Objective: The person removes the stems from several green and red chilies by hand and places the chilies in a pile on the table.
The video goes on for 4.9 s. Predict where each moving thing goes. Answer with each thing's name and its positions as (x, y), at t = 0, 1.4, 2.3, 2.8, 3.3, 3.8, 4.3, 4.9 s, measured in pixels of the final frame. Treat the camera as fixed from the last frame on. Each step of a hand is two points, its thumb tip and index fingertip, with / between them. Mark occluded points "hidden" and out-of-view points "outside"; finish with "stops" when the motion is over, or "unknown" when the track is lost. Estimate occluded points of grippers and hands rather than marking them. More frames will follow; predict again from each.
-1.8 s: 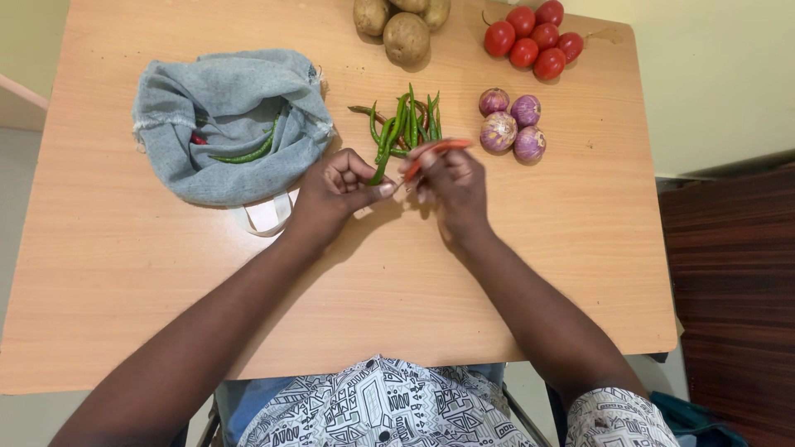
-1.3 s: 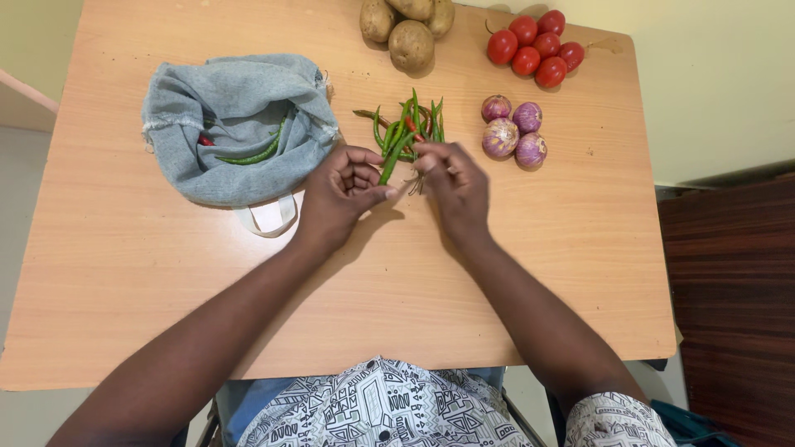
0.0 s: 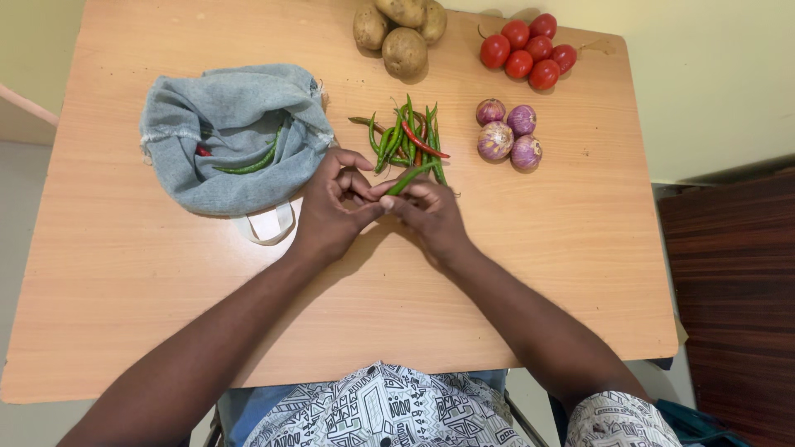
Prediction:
green chili: (411, 176) (419, 143) (412, 155) stops
long curved green chili: (258, 165) hidden (243, 83) (268, 108) (284, 155) (204, 95) (232, 103) (418, 159)
light blue denim bag: (236, 139) (241, 131) (230, 124) (231, 138) (256, 162) (255, 173) (251, 168) (254, 166)
left hand: (391, 204)/(369, 166) (274, 127)/(263, 120) (238, 112)/(235, 78) (289, 128)/(260, 70) (300, 128)/(295, 133) (213, 82)/(212, 99) (230, 91)/(234, 92) (399, 195)/(373, 114)
right hand: (393, 197)/(386, 195) (429, 151)/(436, 121) (420, 168)/(409, 160) (413, 182)/(402, 172) (415, 183)/(402, 175) (395, 191)/(383, 184) (337, 245)/(325, 184) (395, 186)/(390, 167)

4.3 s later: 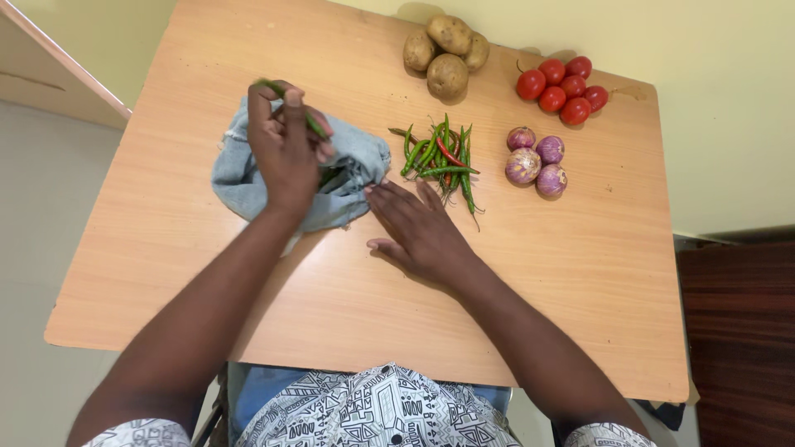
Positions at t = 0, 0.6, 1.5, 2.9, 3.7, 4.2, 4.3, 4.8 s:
long curved green chili: (298, 108) (454, 178) (463, 188) (448, 199) (443, 201) (437, 201) (445, 197) (453, 193)
left hand: (300, 97)/(302, 99) (433, 209)/(421, 133) (429, 212)/(425, 159) (433, 217)/(438, 219) (428, 216)/(418, 208) (422, 211)/(421, 206) (424, 216)/(420, 209) (428, 220)/(426, 212)
right hand: (368, 249)/(365, 191) (429, 200)/(427, 183) (460, 194)/(455, 184) (458, 192)/(459, 181) (464, 190)/(442, 191) (446, 191)/(443, 185) (457, 185)/(449, 184) (477, 187)/(455, 185)

